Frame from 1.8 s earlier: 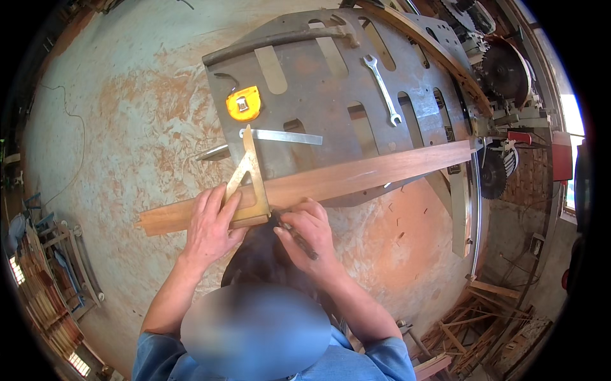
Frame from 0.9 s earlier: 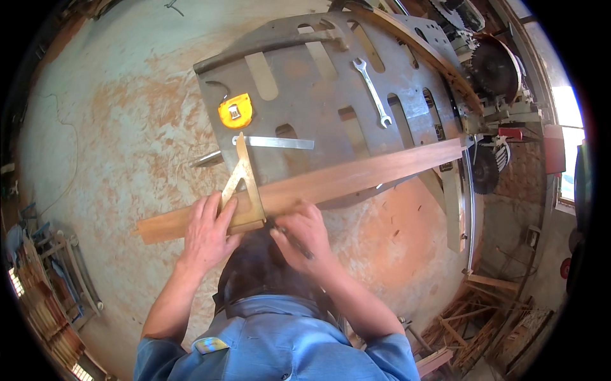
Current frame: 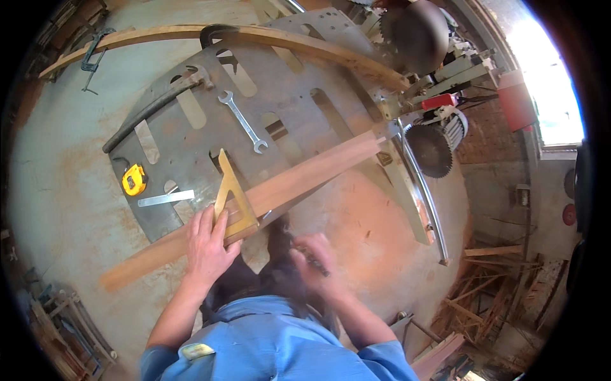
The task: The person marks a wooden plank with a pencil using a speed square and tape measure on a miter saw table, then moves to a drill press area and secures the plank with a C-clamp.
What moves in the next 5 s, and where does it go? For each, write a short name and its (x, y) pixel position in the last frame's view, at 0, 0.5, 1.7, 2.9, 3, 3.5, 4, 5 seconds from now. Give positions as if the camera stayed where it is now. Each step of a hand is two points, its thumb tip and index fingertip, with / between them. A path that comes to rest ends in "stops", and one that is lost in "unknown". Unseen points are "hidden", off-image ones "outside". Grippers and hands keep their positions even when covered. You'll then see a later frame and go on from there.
yellow speed square: (232, 202) (241, 194) (244, 193) (243, 192) (243, 192) (255, 188) stops
black marking pen: (310, 258) (317, 231) (300, 223) (287, 212) (294, 223) (321, 218) (314, 216) (313, 215)
left hand: (234, 243)/(224, 214) (245, 235)/(235, 205) (247, 235)/(236, 206) (248, 236)/(249, 207) (248, 236)/(249, 207) (257, 231)/(247, 197) stops
right hand: (294, 253)/(297, 244) (298, 228)/(302, 216) (283, 221)/(284, 209) (273, 211)/(275, 199) (277, 220)/(280, 209) (302, 215)/(305, 204) (296, 214)/(299, 203) (295, 213)/(297, 202)

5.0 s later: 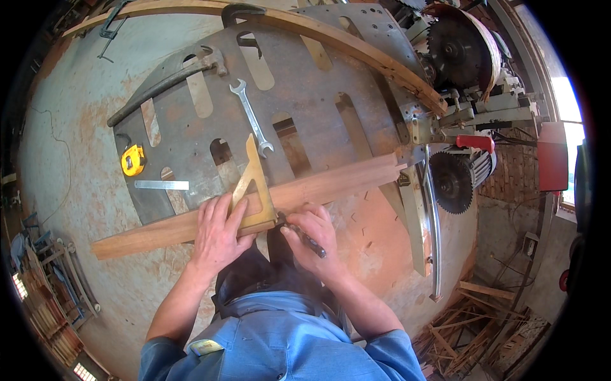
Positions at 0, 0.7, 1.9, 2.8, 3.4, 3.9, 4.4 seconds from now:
reddish wooden plank: (277, 199) (277, 199) (277, 199) (277, 199) (269, 206) (264, 196) (288, 180)
yellow speed square: (254, 190) (254, 190) (249, 195) (178, 136) (198, 140) stops
black marking pen: (305, 237) (304, 238) (310, 252) (313, 239) (302, 178) (310, 184) hidden
left hand: (247, 235)/(244, 200) (247, 235)/(243, 201) (251, 235)/(244, 202) (191, 182)/(182, 154) (194, 240)/(176, 208) (199, 231)/(182, 202) (206, 181)/(213, 161)
right hand: (286, 231)/(290, 220) (285, 231)/(291, 220) (293, 246)/(296, 236) (302, 238)/(303, 225) (299, 208)/(294, 189) (309, 198)/(303, 177) (317, 308)/(321, 308)

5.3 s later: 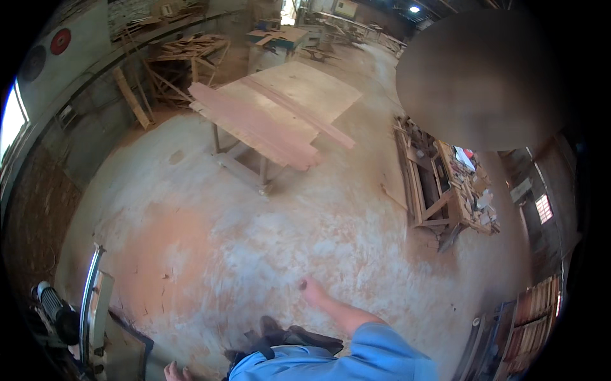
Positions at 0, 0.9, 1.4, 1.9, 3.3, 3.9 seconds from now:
reddish wooden plank: (250, 124) (250, 124) (255, 120) (257, 121) (216, 182) (195, 313)
black marking pen: hidden (331, 186) (312, 155) (314, 157) (354, 184) (317, 204)
left hand: (191, 366)/(174, 356) (228, 214)/(223, 207) (232, 234)/(222, 233) (248, 197)/(238, 193) (212, 182)/(233, 166) (202, 326)/(201, 293)
right hand: (300, 287)/(302, 281) (318, 190)/(329, 181) (304, 167)/(310, 150) (307, 166)/(312, 151) (348, 193)/(349, 186) (320, 217)/(307, 205)

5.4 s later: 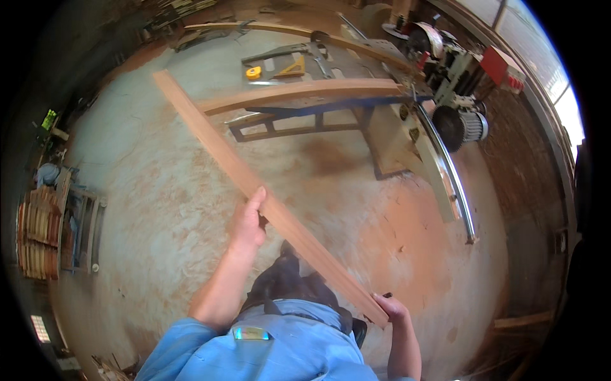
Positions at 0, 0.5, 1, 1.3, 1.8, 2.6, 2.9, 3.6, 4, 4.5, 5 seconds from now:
reddish wooden plank: (301, 90) (301, 90) (301, 90) (301, 90) (301, 90) (301, 90) (301, 90) (301, 90) (301, 90) (317, 84) (323, 87)
reddish wooden plank: (269, 207) (256, 174) (226, 127) (201, 73) (289, 43) (260, 100) (270, 94) (293, 85) (303, 84) (313, 98) (321, 99)
black marking pen: (386, 296) (385, 263) (352, 212) (344, 173) (375, 111) (278, 81) (281, 77) (330, 70) (337, 58) (344, 67) (352, 69)
left hand: (260, 189)/(261, 185) (246, 157)/(250, 161) (216, 110)/(217, 110) (201, 79)/(207, 76) (241, 81)/(238, 74) (263, 103)/(273, 98) (264, 96)/(274, 94) (267, 84)/(278, 83) (275, 81)/(283, 80) (284, 83)/(285, 88) (296, 84)/(293, 88)
right hand: (373, 294)/(365, 304) (371, 262)/(364, 272) (343, 209)/(345, 211) (333, 178)/(338, 177) (367, 108)/(367, 102) (279, 88)/(277, 81) (283, 81)/(281, 79) (326, 75)/(328, 74) (337, 63)/(336, 60) (337, 70)/(342, 64) (342, 72)/(348, 67)

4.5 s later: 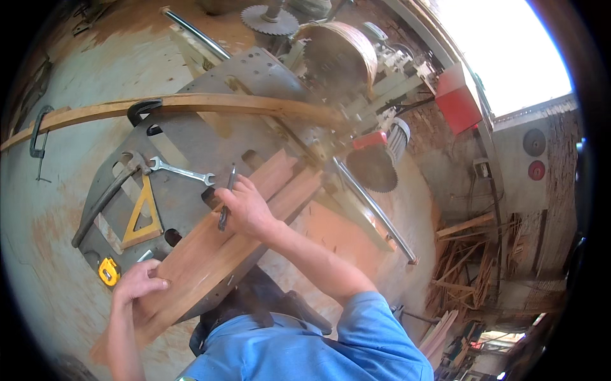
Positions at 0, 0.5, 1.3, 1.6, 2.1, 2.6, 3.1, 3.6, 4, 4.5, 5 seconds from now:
reddish wooden plank: (200, 243) (210, 238) (189, 263) (174, 280) (161, 289) (162, 288) (166, 286) (186, 266) (208, 246) (213, 238) (205, 248)
reddish wooden plank: (212, 269) (224, 257) (190, 287) (167, 313) (157, 318) (159, 314) (160, 309) (186, 287) (219, 264) (228, 256) (219, 266)
black marking pen: (227, 198) (238, 188) (316, 165) (328, 160) (329, 153) (332, 159) (326, 164) (311, 180) (318, 184) (315, 191) hidden
left hand: (167, 285)/(165, 273) (179, 269)/(173, 264) (117, 357)/(113, 360) (120, 356)/(117, 353) (120, 354)/(115, 349) (124, 358)/(119, 353) (119, 357)/(116, 355) (116, 355)/(115, 355) (111, 353)/(111, 352) (104, 350)/(105, 350) (108, 354)/(108, 352)
right hand: (219, 213)/(221, 196) (227, 206)/(230, 187) (314, 174)/(316, 155) (320, 159)/(326, 148) (321, 152)/(326, 146) (322, 160)/(327, 151) (316, 164)/(326, 157) (304, 176)/(310, 165) (316, 179)/(320, 166) (315, 188)/(312, 170) (316, 190)/(307, 173)

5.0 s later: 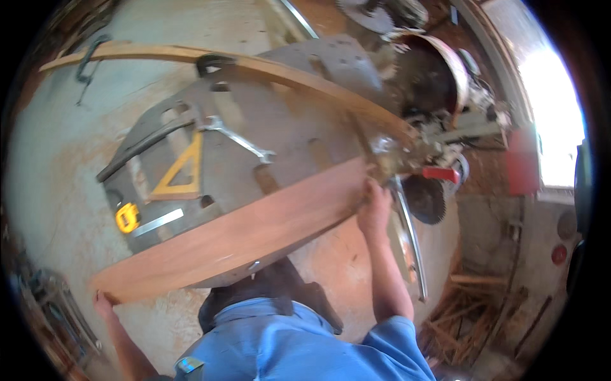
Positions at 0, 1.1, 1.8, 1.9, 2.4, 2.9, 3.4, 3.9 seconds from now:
yellow speed square: (181, 175) (187, 178) (228, 242) (227, 242) (234, 238) stops
black marking pen: hidden (360, 234) (335, 250) (327, 256) (300, 265) (294, 263) (289, 260) (275, 255)
left hand: (98, 290)/(99, 288) (182, 208)/(177, 201) (235, 276)/(227, 271) (233, 276)/(225, 271) (237, 274)/(231, 271) stops
right hand: (368, 202)/(367, 182) (349, 232)/(354, 222) (326, 247)/(323, 239) (313, 254)/(314, 248) (287, 265)/(292, 260) (280, 263)/(285, 257) (276, 262)/(280, 253) (262, 255)/(264, 245)

